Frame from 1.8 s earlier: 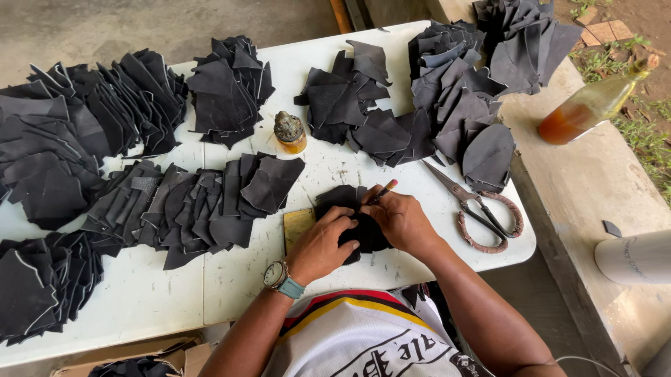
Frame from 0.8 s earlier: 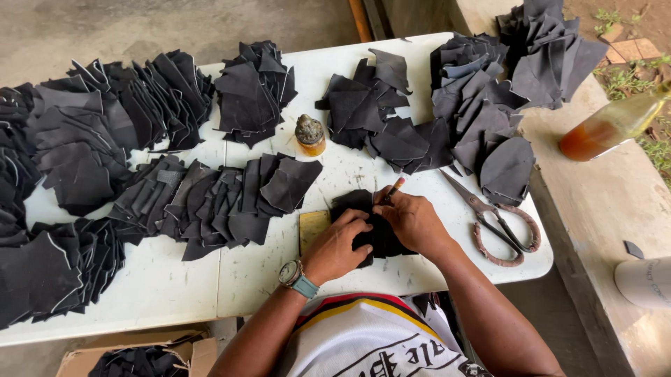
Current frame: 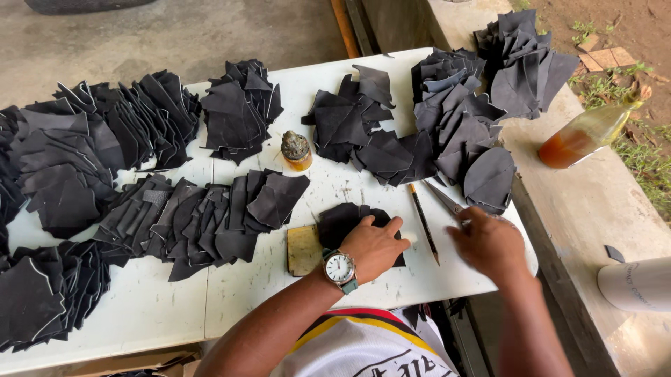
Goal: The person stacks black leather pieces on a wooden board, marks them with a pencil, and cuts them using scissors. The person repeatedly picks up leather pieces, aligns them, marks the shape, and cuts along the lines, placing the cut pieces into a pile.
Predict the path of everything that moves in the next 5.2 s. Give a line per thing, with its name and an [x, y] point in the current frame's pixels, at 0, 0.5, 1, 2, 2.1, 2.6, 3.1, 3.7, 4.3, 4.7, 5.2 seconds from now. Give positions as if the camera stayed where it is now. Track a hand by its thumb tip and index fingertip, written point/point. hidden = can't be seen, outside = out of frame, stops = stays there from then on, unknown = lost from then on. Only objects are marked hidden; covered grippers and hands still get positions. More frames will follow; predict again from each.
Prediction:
large scissors with wrapped handles: [457, 209] [478, 228] [408, 238] [372, 253] [372, 253] [371, 251] [367, 247] [372, 247] [385, 245] [389, 235] [386, 245]
black leather piece with narrow edge band: [384, 227] [386, 207] [337, 186] [319, 175] [319, 173] [317, 172] [313, 170] [325, 190] [348, 201] [355, 210] [349, 203]
left hand: [389, 251]/[400, 247] [380, 212]/[373, 203] [346, 198]/[343, 180] [338, 185]/[323, 154] [338, 184]/[323, 153] [335, 182]/[320, 151] [332, 180]/[316, 150] [345, 199]/[332, 167] [364, 220]/[357, 189] [369, 228]/[364, 197] [362, 218]/[356, 187]
right hand: [448, 232]/[460, 221] [492, 259]/[498, 237] [383, 247]/[390, 251] [351, 255]/[363, 264] [351, 254]/[363, 265] [352, 257]/[367, 263] [349, 252]/[364, 263] [350, 250]/[360, 258] [359, 245]/[359, 244] [363, 242]/[361, 244] [358, 253]/[359, 219]

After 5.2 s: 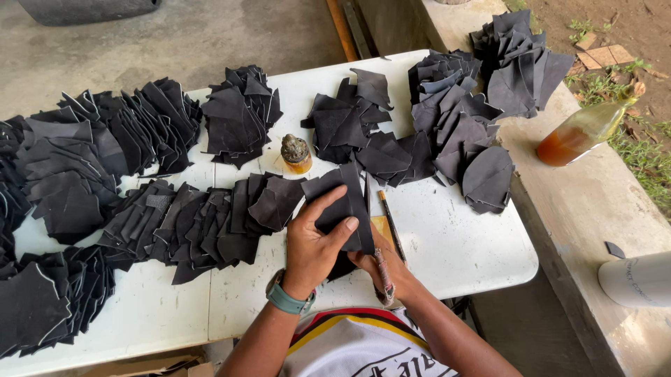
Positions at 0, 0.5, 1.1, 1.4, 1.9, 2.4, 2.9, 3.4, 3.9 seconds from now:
large scissors with wrapped handles: [375, 246] [410, 214] [438, 213] stops
black leather piece with narrow edge band: [341, 206] [339, 231] [364, 240] [362, 240] [362, 240] [363, 243] [376, 240] [375, 247] [380, 242]
black leather piece with angled top: [341, 266] [333, 248] [326, 232] [321, 229] [324, 227] [327, 233] [329, 232] [334, 234] [341, 233]
thin black leather strip: hidden [337, 186] [337, 186] [330, 181] [440, 265] hidden hidden hidden hidden
left hand: [354, 221]/[347, 190] [340, 231]/[326, 193] [347, 245]/[349, 221] [349, 276]/[346, 249] [339, 275]/[334, 246] [340, 281]/[336, 251] [337, 276]/[334, 249] [342, 283]/[338, 258] [346, 283]/[343, 262]
right hand: [354, 255]/[354, 221] [395, 227]/[405, 225] [425, 214]/[432, 204] [331, 194]/[344, 190] [433, 251]/[430, 246] [367, 266]/[367, 233] [378, 274]/[381, 224] [390, 282]/[389, 225] [390, 276]/[395, 244]

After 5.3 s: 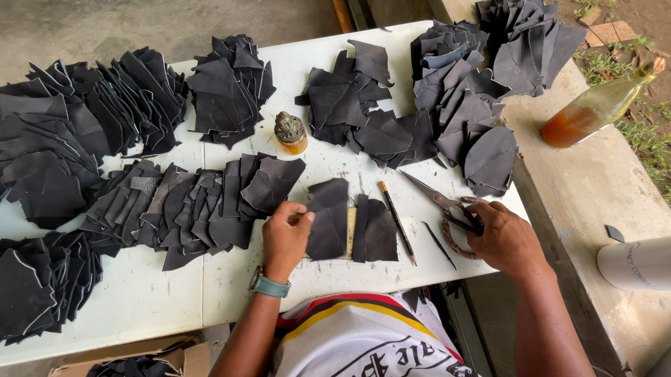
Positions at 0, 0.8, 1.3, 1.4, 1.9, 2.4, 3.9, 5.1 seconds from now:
black pencil with orange end: [398, 222] [398, 222] [398, 222] [398, 222] [398, 222] [398, 222] [398, 222] [420, 210]
black leather piece with narrow edge band: [374, 230] [374, 230] [377, 231] [373, 233] [381, 238] [369, 250] hidden hidden
black leather piece with angled top: [328, 219] [334, 228] [337, 230] [340, 231] [344, 231] [345, 255] [259, 193] [260, 190]
left hand: [313, 214]/[306, 208] [318, 216]/[308, 208] [327, 223]/[315, 205] [331, 222]/[322, 211] [339, 228]/[329, 210] [344, 241]/[346, 227] [254, 256]/[218, 203] [343, 266]/[340, 236]
right hand: [472, 235]/[471, 211] [472, 233]/[470, 208] [384, 235]/[395, 198] [373, 238]/[380, 207] [369, 236]/[376, 199] [366, 228]/[367, 213] [268, 220]/[257, 181] [427, 224]/[423, 209]

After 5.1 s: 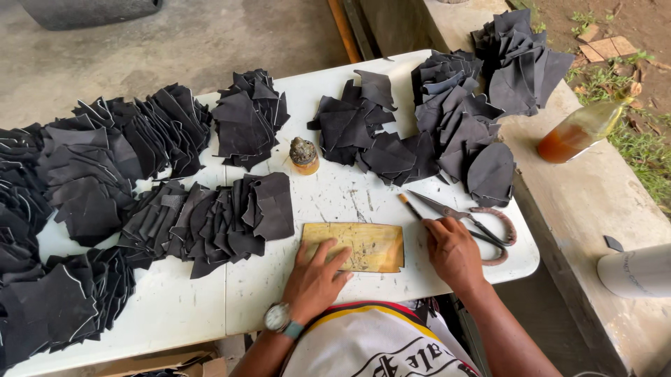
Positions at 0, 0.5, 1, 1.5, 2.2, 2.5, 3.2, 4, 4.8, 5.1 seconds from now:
black pencil with orange end: [418, 217] [438, 209] [438, 204] [436, 211] [430, 216] stops
yellow wooden board: [352, 247] [361, 229] [360, 219] stops
bunch of black leather scraps: [401, 159] [401, 159] [401, 159] [401, 159] [401, 159] [401, 159] [401, 159] [387, 151] [363, 149] [362, 149]
rounded black leather scrap: [387, 155] [387, 155] [387, 155] [387, 155] [386, 151] [386, 153] [367, 107] [346, 128] hidden hidden
left hand: [350, 276]/[347, 248] [361, 252]/[345, 206] [358, 244]/[342, 211] [354, 246]/[339, 212] [371, 206]/[356, 180] [369, 206]/[354, 180] [364, 176]/[347, 157] [365, 162]/[361, 158] [335, 167]/[333, 156] [330, 179]/[322, 162]
right hand: [429, 236]/[424, 222] [449, 230]/[444, 212] [451, 219]/[443, 204] [446, 224]/[440, 210] [392, 167]/[398, 139] [395, 155]/[403, 140] [389, 115]/[397, 104] [403, 145]/[407, 142] [404, 159]/[379, 162] [361, 169]/[363, 152]

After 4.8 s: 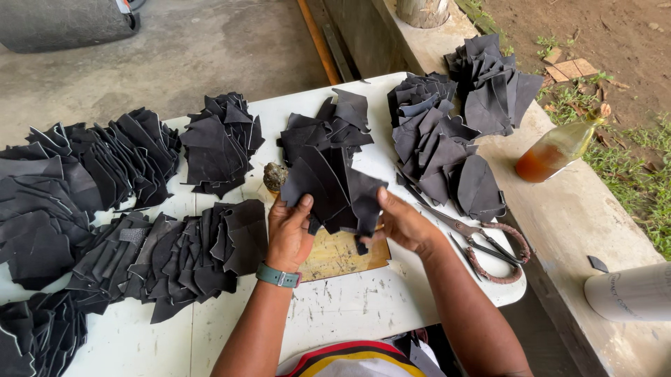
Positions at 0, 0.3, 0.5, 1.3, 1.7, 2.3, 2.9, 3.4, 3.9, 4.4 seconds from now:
black pencil with orange end: [413, 249] [413, 249] [413, 249] hidden hidden [415, 264] [427, 227] [387, 282] stops
yellow wooden board: [338, 254] [338, 254] [338, 254] [332, 255] [334, 254] [336, 254] [336, 233] [330, 237] stops
small glass glue jar: [276, 185] [276, 185] [276, 185] [276, 185] [276, 185] [276, 185] [276, 185] [273, 196] [360, 273] [336, 336]
dark crusted jar lid: [275, 175] [275, 175] [275, 175] [275, 175] [275, 175] [275, 175] [275, 175] [272, 186] [366, 270] [342, 335]
bunch of black leather scraps: [333, 193] [331, 195] [334, 143] [315, 138] stops
left hand: [310, 199]/[307, 187] [305, 212]/[297, 193] [299, 214]/[286, 191] [327, 284]/[319, 256] [329, 283]/[323, 255] [329, 285]/[313, 238] [331, 256]/[314, 220] [291, 196]/[249, 165] [370, 303]/[355, 243] [345, 366]/[343, 332]
right hand: [384, 189]/[358, 189] [338, 202]/[340, 182] [343, 148]/[346, 135] [335, 212]/[335, 208] [319, 164]/[317, 164] [419, 269]/[419, 253] [428, 223]/[430, 214] [366, 264]/[362, 239] [350, 279]/[356, 243] [317, 348]/[331, 337]

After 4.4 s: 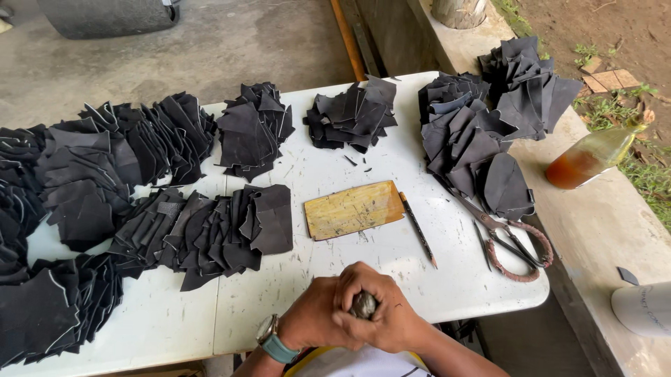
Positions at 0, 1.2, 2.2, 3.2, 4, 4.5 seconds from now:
black leather piece with angled top: [273, 219] [273, 219] [273, 219] [289, 217] [294, 214] [328, 222]
yellow wooden board: [354, 209] [341, 255] [409, 261] [404, 266] stops
small glass glue jar: [358, 308] [310, 261] [396, 245] [410, 215] stops
dark crusted jar lid: [364, 305] [383, 278] [451, 214] [443, 211] stops
left hand: [364, 338]/[363, 307] [336, 270]/[311, 243] [415, 268]/[393, 227] [291, 235]/[265, 206] [295, 225]/[274, 204] [317, 228]/[313, 211]
right hand: [339, 317]/[353, 308] [382, 297]/[358, 269] [446, 222]/[452, 194] [379, 269]/[375, 246] [374, 272]/[369, 251] [371, 270]/[365, 249]

